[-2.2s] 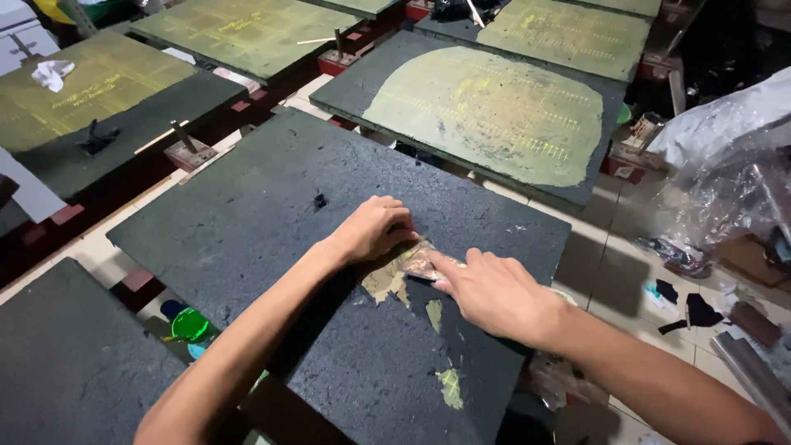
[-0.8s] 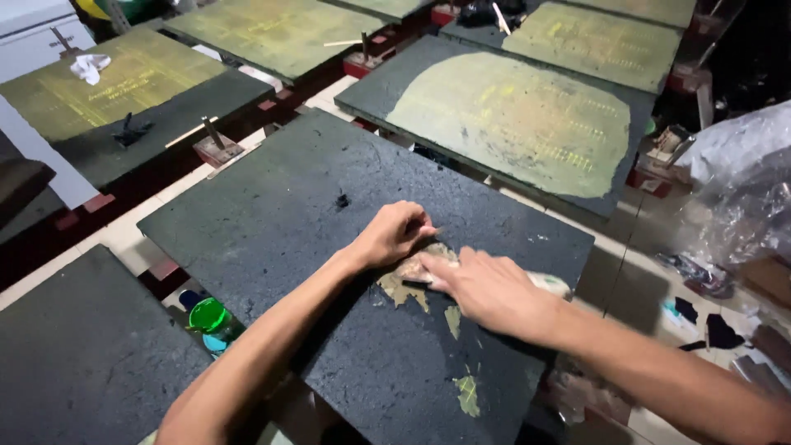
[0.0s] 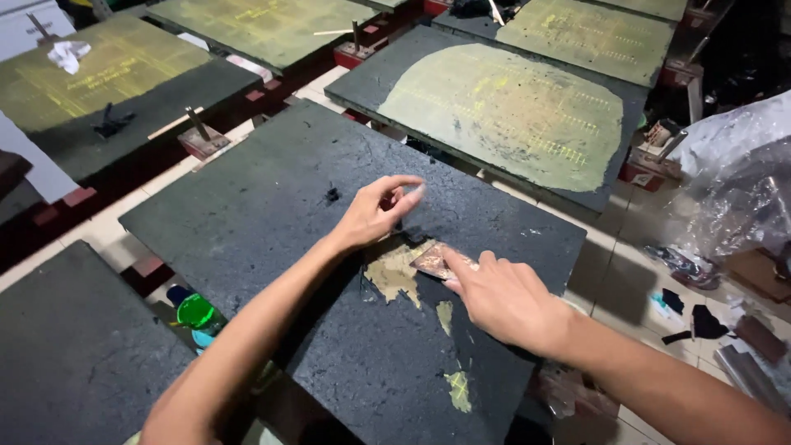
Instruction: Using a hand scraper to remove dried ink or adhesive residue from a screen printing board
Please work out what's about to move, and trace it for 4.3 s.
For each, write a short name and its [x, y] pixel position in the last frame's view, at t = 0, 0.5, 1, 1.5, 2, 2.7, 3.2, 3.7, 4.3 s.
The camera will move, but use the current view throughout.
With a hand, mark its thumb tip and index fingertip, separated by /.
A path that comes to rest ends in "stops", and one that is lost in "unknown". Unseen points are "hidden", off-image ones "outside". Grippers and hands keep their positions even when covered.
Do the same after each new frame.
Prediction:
metal hand scraper with white handle: [445, 262] [446, 259] [437, 271] [431, 251] [435, 253] [453, 251] [442, 267] [441, 261] [436, 260]
left hand: [420, 198]/[424, 185] [418, 242]/[412, 229] [419, 228]/[413, 225] [416, 225]/[411, 224] [388, 184]/[390, 187] [430, 228]/[421, 226] [407, 248]/[404, 222] [400, 215]/[396, 217] [410, 236]/[401, 231]
right hand: [451, 284]/[445, 251] [454, 281]/[448, 251] [436, 290]/[429, 256] [432, 260]/[426, 240] [429, 262]/[429, 237] [464, 256]/[477, 261] [458, 288]/[444, 252] [454, 279]/[442, 251] [447, 279]/[439, 256]

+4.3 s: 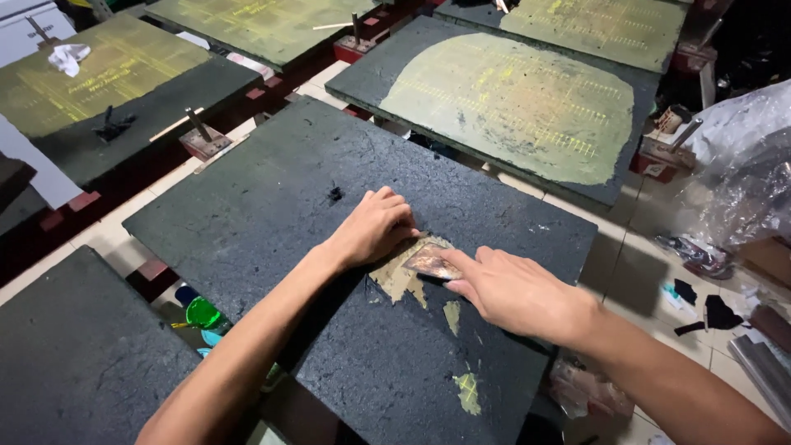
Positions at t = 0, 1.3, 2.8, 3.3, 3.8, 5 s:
metal hand scraper with white handle: [441, 262] [434, 247] [429, 252] [438, 252] [466, 223] [436, 252]
left hand: [415, 237]/[406, 231] [413, 220]/[405, 219] [410, 217]/[400, 215] [414, 205]/[415, 191] [417, 227]/[410, 225] [415, 224]/[410, 220]
right hand: [453, 282]/[444, 258] [445, 263]/[434, 240] [438, 267]/[422, 242] [451, 270]/[444, 246] [477, 229]/[476, 229] [449, 268]/[432, 242]

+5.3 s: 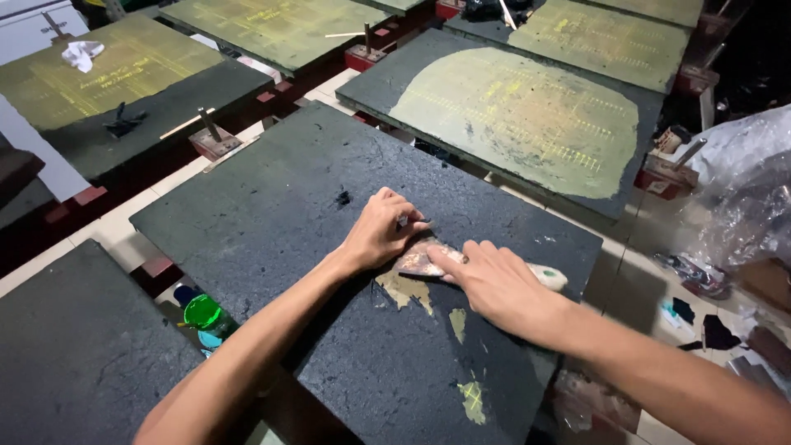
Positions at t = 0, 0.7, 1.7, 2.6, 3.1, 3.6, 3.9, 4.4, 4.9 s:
metal hand scraper with white handle: [438, 261] [441, 262] [436, 254] [470, 248] [436, 271] [447, 259] [433, 260] [475, 235] [475, 236]
left hand: [424, 228]/[417, 224] [421, 223]/[417, 221] [419, 220]/[419, 218] [433, 246]/[427, 235] [432, 231]/[428, 225] [430, 226]/[428, 221] [407, 188]/[410, 187] [411, 234]/[407, 232] [416, 229]/[425, 198]
right hand: [450, 278]/[438, 256] [455, 288]/[451, 261] [449, 271]/[439, 247] [487, 259]/[487, 254] [451, 288]/[443, 268] [458, 281]/[452, 255] [448, 277]/[439, 250] [486, 254]/[492, 250] [491, 252]/[492, 246]

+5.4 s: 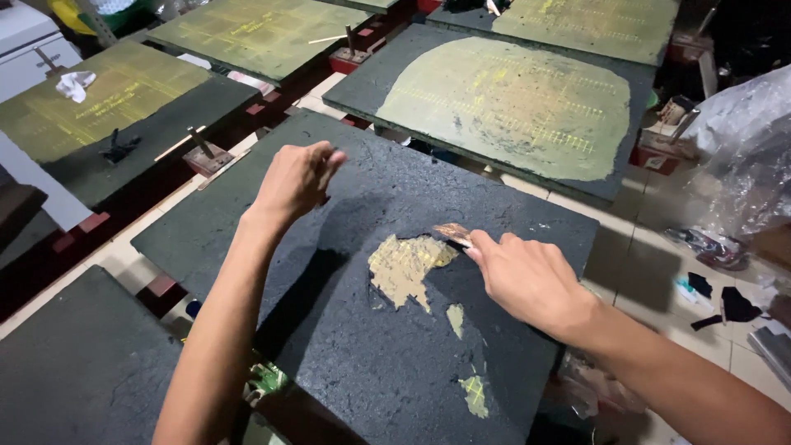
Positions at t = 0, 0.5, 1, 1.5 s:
left hand: [342, 158]/[326, 172] [317, 180]/[316, 177] [331, 194]/[316, 197] [366, 191]/[379, 189]
right hand: [479, 252]/[477, 246] [478, 251]/[476, 246] [479, 251]/[479, 246] [477, 251]/[496, 256]

